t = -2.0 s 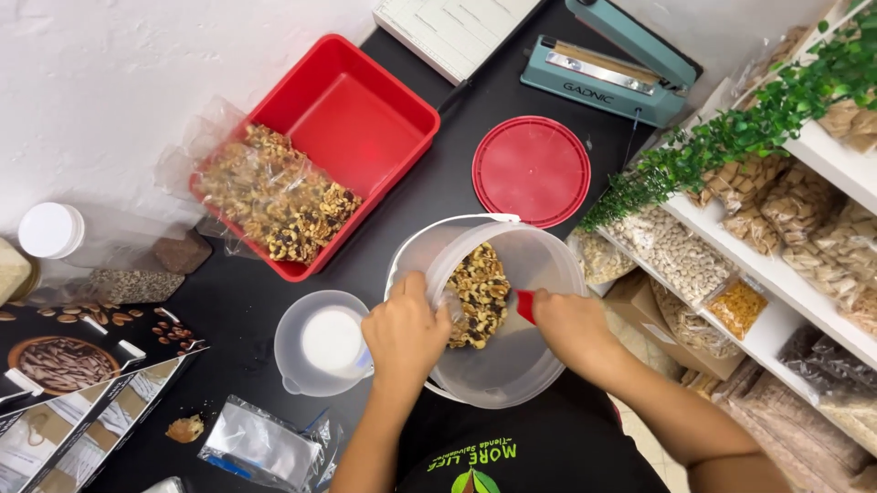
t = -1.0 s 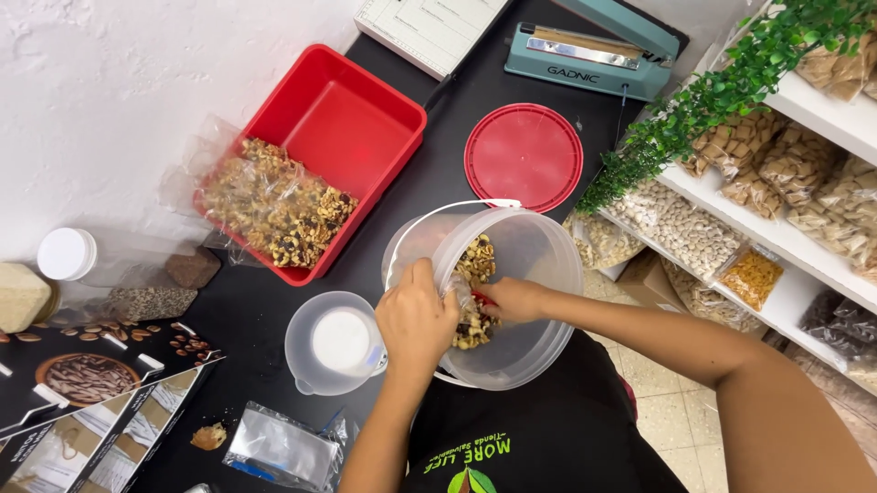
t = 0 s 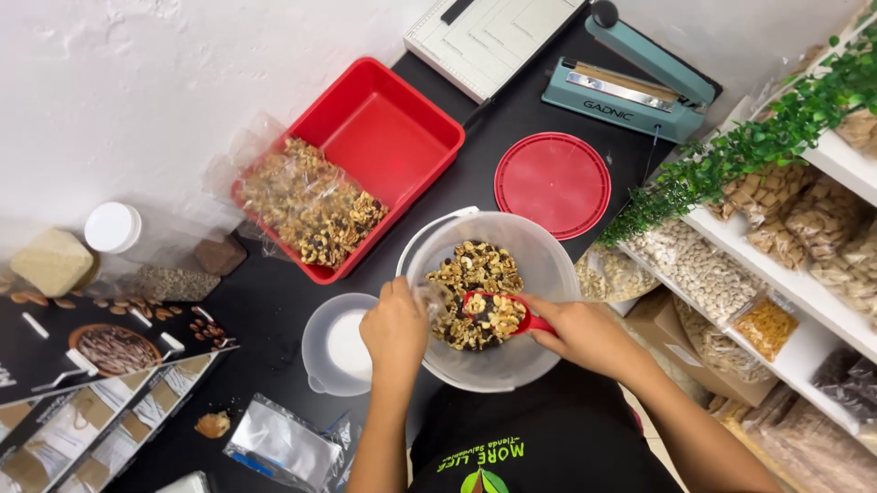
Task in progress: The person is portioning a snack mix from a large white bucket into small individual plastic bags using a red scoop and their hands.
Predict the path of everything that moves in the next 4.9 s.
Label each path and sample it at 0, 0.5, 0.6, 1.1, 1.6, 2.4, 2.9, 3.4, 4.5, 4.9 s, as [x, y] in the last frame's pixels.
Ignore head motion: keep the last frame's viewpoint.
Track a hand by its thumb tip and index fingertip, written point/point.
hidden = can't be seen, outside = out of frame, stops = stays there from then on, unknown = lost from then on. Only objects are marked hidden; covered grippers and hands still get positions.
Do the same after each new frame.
red plastic scoop: [504, 315] [511, 311] [517, 310] [523, 326] [524, 314] [537, 293] [532, 293] [527, 279] [517, 290] [517, 290]
small clear plastic bag: [430, 301] [437, 291] [447, 292] [476, 301] [483, 312] [502, 307] [505, 306] [500, 297] [463, 301] [465, 335]
left hand: [413, 298]/[403, 290] [421, 283]/[422, 268] [432, 289]/[438, 276] [473, 299]/[464, 297] [474, 301]/[469, 304] [488, 292]/[493, 286] [493, 294]/[493, 282] [487, 292]/[490, 270] [457, 320]/[415, 280] [509, 355]/[462, 309]
right hand: [534, 335]/[519, 299] [537, 330]/[527, 298] [543, 332]/[531, 299] [550, 346]/[536, 315] [542, 339]/[536, 311] [559, 308]/[561, 294] [556, 300]/[569, 303] [550, 291]/[565, 288] [471, 285]/[461, 285] [468, 314]/[466, 311]

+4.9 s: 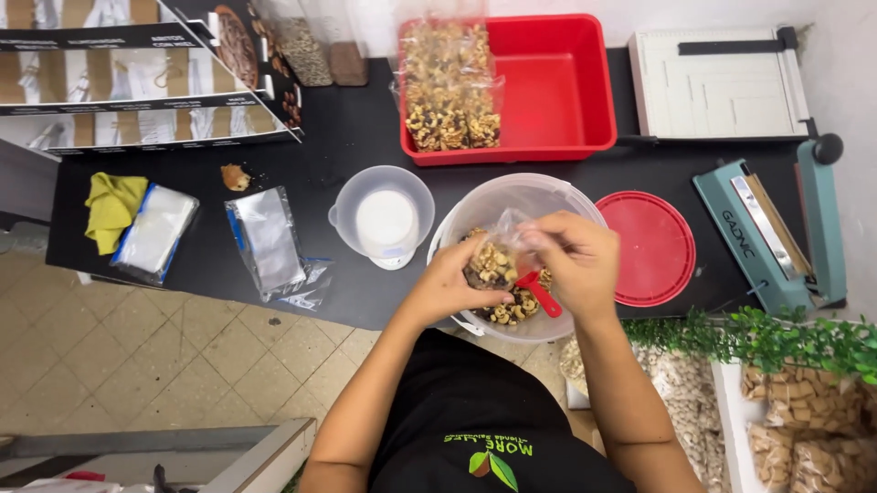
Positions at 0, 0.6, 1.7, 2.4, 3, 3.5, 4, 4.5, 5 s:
large translucent white bucket: [519, 257] [519, 257] [519, 257] [519, 257] [519, 257] [519, 257] [519, 257] [550, 284] [558, 291]
small clear plastic bag: [495, 257] [398, 236] [383, 207] [386, 212] stops
left hand: [512, 302]/[511, 238] [394, 279]/[392, 231] [356, 223]/[360, 187] [345, 242]/[348, 191] [248, 221]/[245, 203] [252, 227]/[255, 217] [375, 238]/[385, 229] [483, 259]/[517, 210] [516, 284]/[567, 270]
right hand: [526, 232]/[524, 231] [413, 246]/[432, 188] [365, 191]/[362, 180] [394, 194]/[390, 192] [394, 335]/[389, 330] [413, 342]/[412, 336] [525, 279]/[530, 277] [514, 327]/[542, 300] [526, 299]/[547, 283]

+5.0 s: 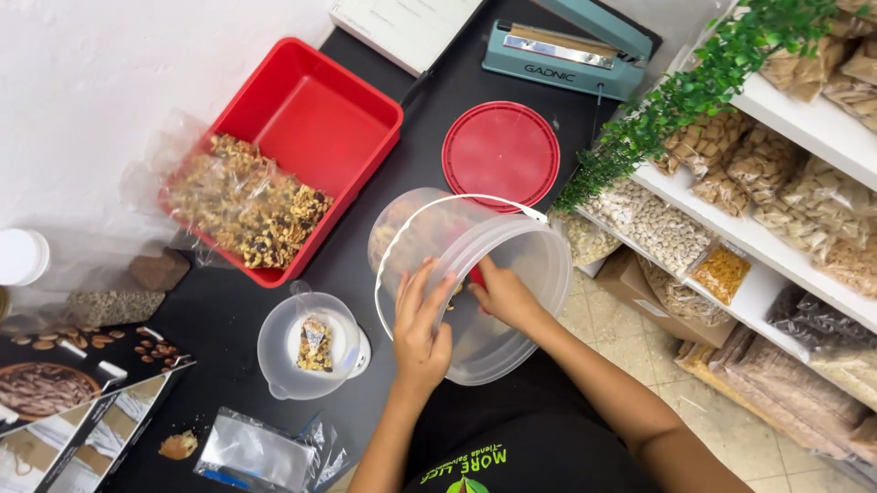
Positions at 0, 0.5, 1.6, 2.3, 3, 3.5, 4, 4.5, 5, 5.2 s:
large translucent white bucket: [473, 285] [473, 284] [457, 287] [445, 268] [437, 265] stops
red plastic scoop: [476, 275] hidden [465, 261] [474, 254] [467, 256] [467, 254] [467, 251] [390, 300] [349, 316] [351, 311]
small clear plastic bag: [315, 341] [315, 341] [315, 341] [315, 341] [306, 357] [320, 334] [306, 349] [307, 353] [316, 345] [321, 344]
left hand: [438, 320]/[456, 276] [439, 319]/[459, 275] [403, 313]/[407, 260] [374, 296]/[356, 246] [309, 299]/[294, 303] [289, 327]/[297, 313] [268, 374]/[278, 352] [279, 380]/[280, 355] [289, 370]/[287, 346] [287, 371]/[286, 345]
right hand: [468, 291]/[470, 262] [491, 256]/[492, 260] [478, 291]/[467, 255] [482, 287]/[476, 261] [474, 285]/[466, 268] [473, 283]/[467, 263] [474, 280]/[466, 260] [392, 326]/[375, 308] [327, 348]/[317, 331] [328, 342]/[322, 328]

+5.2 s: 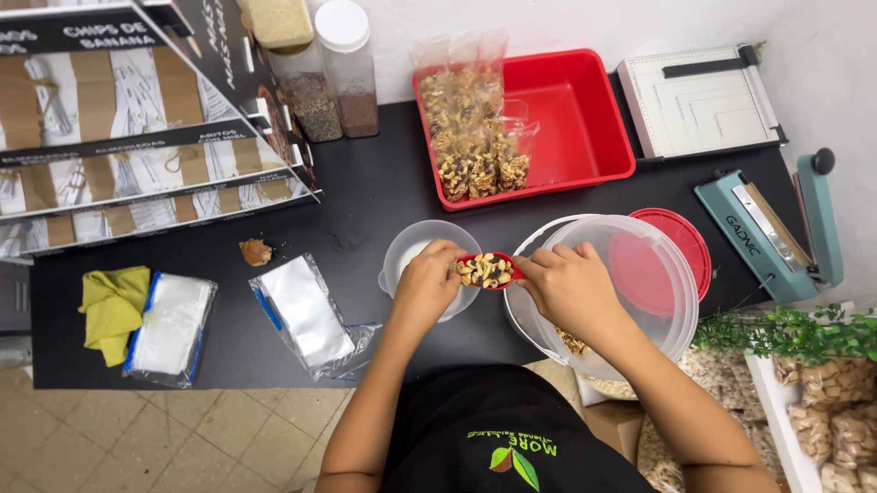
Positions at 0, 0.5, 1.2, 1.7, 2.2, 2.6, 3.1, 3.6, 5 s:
red plastic scoop: [493, 271] [488, 265] [484, 265] [477, 265] [470, 265] [467, 267] [587, 264] [565, 302] [560, 287]
small clear plastic bag: [456, 275] [454, 271] [455, 270] [450, 271] [449, 267] [440, 268] [439, 273] [442, 274] [427, 273]
left hand: [452, 274]/[466, 255] [451, 272]/[463, 253] [456, 275]/[466, 254] [451, 275]/[463, 255] [449, 273]/[458, 254] [445, 273]/[456, 252] [439, 262]/[434, 246] [433, 278]/[434, 275] [412, 264]/[412, 264]
right hand: [520, 281]/[518, 267] [513, 272]/[510, 257] [516, 271]/[512, 258] [508, 264]/[507, 256] [505, 264]/[499, 257] [505, 265]/[498, 261] [607, 302]/[614, 286] [586, 335]/[588, 323] [450, 269]/[447, 266]

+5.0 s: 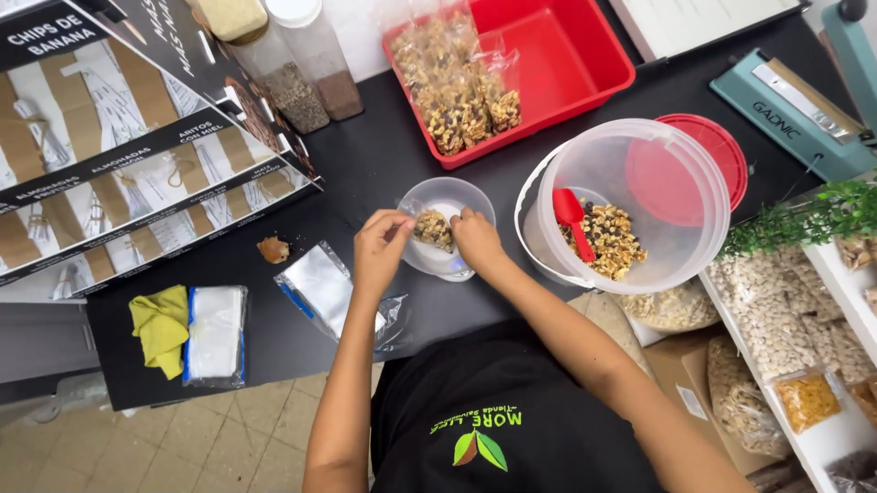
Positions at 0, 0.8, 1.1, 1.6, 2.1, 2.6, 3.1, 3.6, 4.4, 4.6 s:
small clear plastic bag: [430, 227] [442, 210] [482, 214] [667, 252] [693, 242] [683, 230] [682, 231] [681, 225] [677, 208] [674, 204]
left hand: [413, 222]/[413, 222] [422, 198]/[429, 200] [462, 195]/[468, 198] [682, 187]/[687, 199] [646, 201]/[650, 210] [630, 215]/[639, 229] [642, 238]/[659, 210] [645, 249]/[647, 206] [632, 217]/[634, 190] [650, 219]/[646, 185]
right hand: [461, 227]/[458, 225] [568, 246]/[562, 235] [606, 237]/[596, 223] [643, 293]/[613, 249] [680, 247]/[668, 244] [679, 245]/[667, 233] [682, 254]/[671, 236] [688, 245]/[674, 230] [681, 230]/[664, 183] [673, 211]/[659, 180]

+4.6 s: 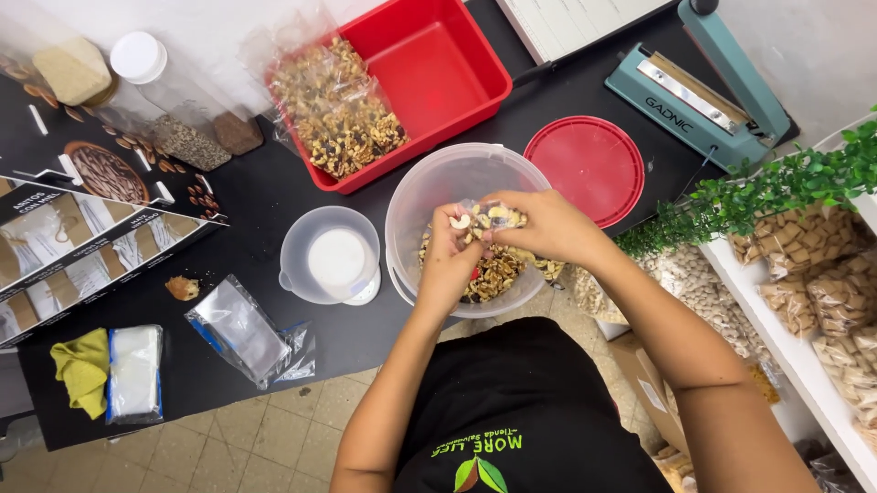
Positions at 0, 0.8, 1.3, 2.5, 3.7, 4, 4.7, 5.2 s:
small clear plastic bag: [496, 225] [499, 213] [514, 206] [450, 219] [403, 225] [399, 228] [344, 238] [314, 266]
left hand: [480, 240]/[473, 207] [475, 237]/[472, 218] [466, 234]/[469, 223] [435, 239]/[407, 147] [399, 222]/[397, 218] [377, 210]/[373, 211] [375, 280]/[353, 222] [346, 295]/[325, 232]
right hand: [483, 235]/[479, 202] [493, 229]/[482, 201] [486, 216]/[480, 182] [424, 242]/[447, 193] [417, 196]/[413, 204] [427, 196]/[428, 203] [347, 235]/[350, 199] [307, 269]/[287, 247]

